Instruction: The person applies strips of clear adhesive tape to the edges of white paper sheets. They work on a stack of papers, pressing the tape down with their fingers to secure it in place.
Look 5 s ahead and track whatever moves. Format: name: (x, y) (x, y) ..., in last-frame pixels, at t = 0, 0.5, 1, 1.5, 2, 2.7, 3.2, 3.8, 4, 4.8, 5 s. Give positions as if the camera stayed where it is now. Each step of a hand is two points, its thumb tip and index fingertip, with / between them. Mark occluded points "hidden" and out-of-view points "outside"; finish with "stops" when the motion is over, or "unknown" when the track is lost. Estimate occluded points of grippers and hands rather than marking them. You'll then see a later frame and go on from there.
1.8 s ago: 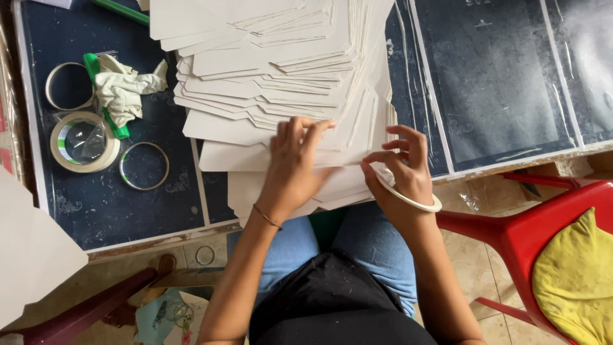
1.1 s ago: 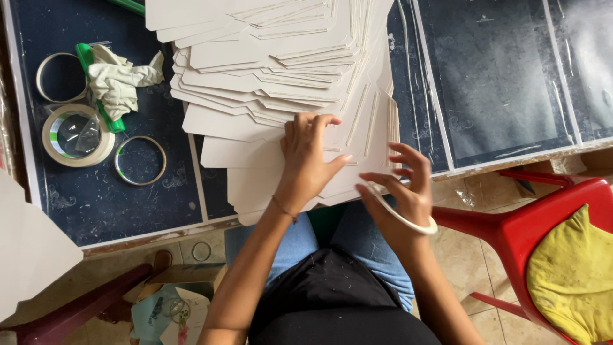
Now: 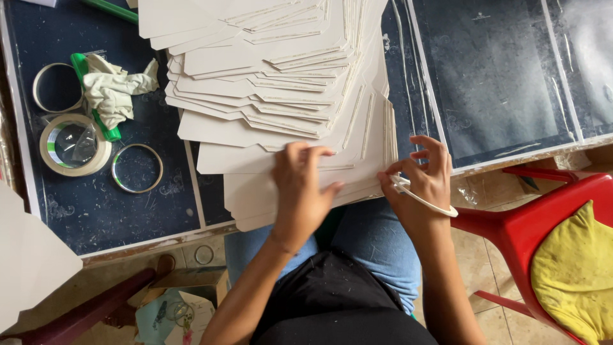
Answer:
thin white tape roll: (424, 197) (413, 189) (406, 193) (370, 217) (442, 203) (421, 193) (417, 184) (403, 154) (407, 146) (409, 177) (405, 183)
white paper sheet: (244, 160) (238, 131) (234, 132) (234, 132) (234, 132) (232, 136) (225, 130) hidden hidden hidden hidden
white paper sheet: (263, 190) (252, 161) (243, 159) (243, 159) (243, 159) (246, 167) (237, 155) (239, 134) (238, 136) hidden hidden
white paper sheet: hidden (259, 195) (259, 195) (259, 195) (259, 195) (242, 191) (226, 176) (230, 152) (229, 155) (254, 150) (254, 150)
left hand: (340, 189)/(329, 158) (322, 133)/(329, 127) (354, 167)/(339, 128) (317, 193)/(307, 149) (320, 202)/(306, 158) (309, 149)/(316, 142) (297, 149)/(308, 137) (320, 161)/(324, 164) (314, 150)/(314, 147) (352, 155)/(335, 126) (355, 154)/(332, 129)
right hand: (382, 173)/(394, 175) (371, 159)/(376, 159) (367, 166)/(370, 169) (327, 200)/(331, 199) (395, 174)/(406, 174) (373, 160)/(384, 162) (366, 155)/(373, 158) (363, 132)/(366, 135) (363, 121)/(366, 126) (372, 152)/(375, 153) (369, 156)/(371, 160)

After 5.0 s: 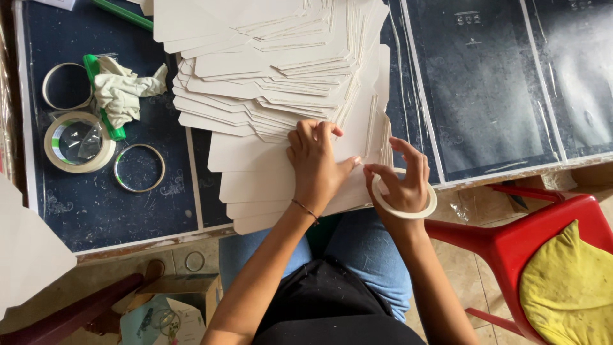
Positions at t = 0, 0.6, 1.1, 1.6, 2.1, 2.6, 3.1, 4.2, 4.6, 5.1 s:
thin white tape roll: (404, 194) (355, 223) (425, 213) (428, 206) (411, 207) (388, 224) (395, 221) (409, 198) (408, 216) (368, 229)
white paper sheet: (259, 156) (259, 156) (259, 156) (254, 150) (246, 136) (246, 136) (246, 136) hidden hidden hidden
white paper sheet: (262, 187) (262, 187) (262, 187) (260, 180) (270, 150) (270, 150) (270, 150) (270, 150) (270, 150) hidden
left hand: (356, 164)/(335, 138) (301, 201)/(285, 152) (308, 201)/(294, 160) (338, 158)/(348, 152) (357, 179)/(348, 141) (329, 181)/(326, 143) (315, 208)/(299, 164) (355, 177)/(348, 140) (361, 181)/(343, 149) (313, 208)/(300, 167)
right hand: (370, 166)/(372, 170) (314, 194)/(318, 196) (382, 186)/(391, 188) (384, 170)/(395, 172) (374, 176)/(377, 173) (344, 202)/(349, 199) (354, 195)/(359, 196) (372, 175)/(378, 177) (374, 188)/(377, 190) (327, 203)/(332, 205)

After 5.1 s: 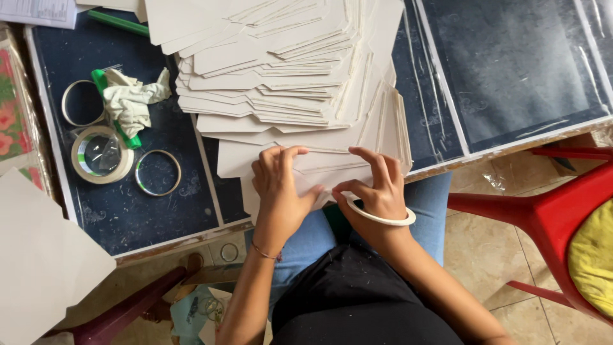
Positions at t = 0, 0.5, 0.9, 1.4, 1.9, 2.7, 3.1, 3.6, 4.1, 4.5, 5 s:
thin white tape roll: (380, 211) (450, 187) (447, 188) (414, 175) (427, 206) (448, 197) (453, 193) (417, 183) (417, 201) (395, 210) (437, 201)
white paper sheet: (330, 179) (330, 179) (294, 190) (259, 159) (259, 159) (259, 159) (259, 159) (236, 122) (238, 126) hidden hidden
white paper sheet: hidden hidden hidden (271, 194) (271, 194) (271, 194) (271, 194) (259, 157) stops
left hand: (323, 194)/(304, 155) (328, 194)/(309, 158) (398, 175)/(388, 154) (355, 159)/(343, 123) (362, 159)/(342, 124) (338, 202)/(316, 160) (394, 193)/(381, 157) (358, 176)/(348, 127) (363, 165)/(345, 129) (333, 192)/(319, 153) (338, 203)/(317, 164)
right hand: (335, 188)/(341, 190) (403, 164)/(413, 165) (402, 160)/(410, 162) (376, 153)/(382, 154) (384, 177)/(386, 179) (400, 174)/(408, 175) (410, 169)/(421, 172) (372, 163)/(378, 159) (378, 175)/(379, 176) (345, 198)/(352, 196) (388, 178)/(398, 182)

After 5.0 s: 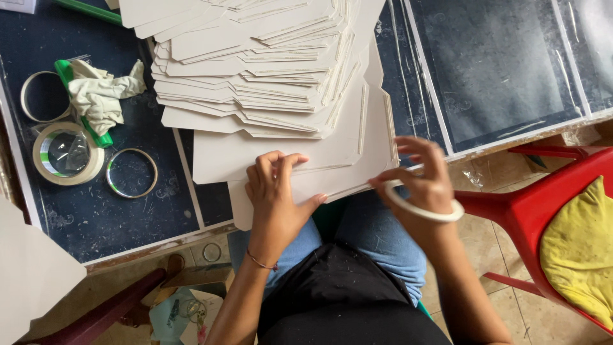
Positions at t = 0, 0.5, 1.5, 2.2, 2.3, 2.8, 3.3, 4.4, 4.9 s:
thin white tape roll: (423, 201) (438, 192) (411, 179) (379, 207) (379, 209) (439, 190) (413, 184) (396, 210) (389, 214)
white paper sheet: (330, 180) (279, 197) (237, 158) (237, 158) (237, 158) (237, 158) (222, 134) stops
white paper sheet: hidden hidden (321, 181) (321, 181) (321, 181) (321, 181) (241, 168) (226, 130) (226, 130)
left hand: (324, 203)/(303, 164) (380, 185)/(374, 160) (352, 160)/(334, 133) (321, 202)/(299, 164) (324, 204)/(301, 163) (343, 196)/(327, 156) (313, 141)/(322, 122) (335, 172)/(324, 125) (326, 205)/(296, 154)
right hand: (376, 178)/(385, 182) (390, 165)/(400, 168) (370, 155)/(374, 155) (331, 195)/(337, 195) (332, 195)/(338, 197) (395, 171)/(405, 173) (367, 161)/(374, 154) (347, 193)/(353, 187) (344, 188)/(351, 179)

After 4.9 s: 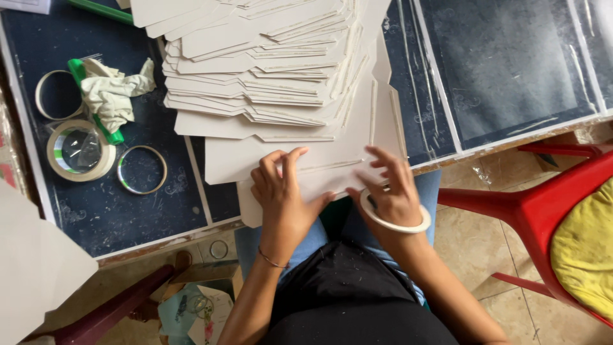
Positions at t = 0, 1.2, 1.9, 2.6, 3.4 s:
thin white tape roll: (396, 211) (425, 173) (400, 207) (445, 187) (409, 177)
white paper sheet: (330, 180) (257, 163) (239, 163) (239, 163) (226, 134)
white paper sheet: hidden (257, 199) (257, 199) (257, 199) (237, 158)
left hand: (333, 202)/(303, 151) (366, 153)/(349, 115) (334, 175)/(321, 129) (322, 196)/(296, 146) (326, 159)/(324, 108)
right hand: (351, 184)/(358, 175) (382, 152)/(388, 152) (351, 189)/(353, 186) (399, 166)/(408, 166) (367, 151)/(368, 151)

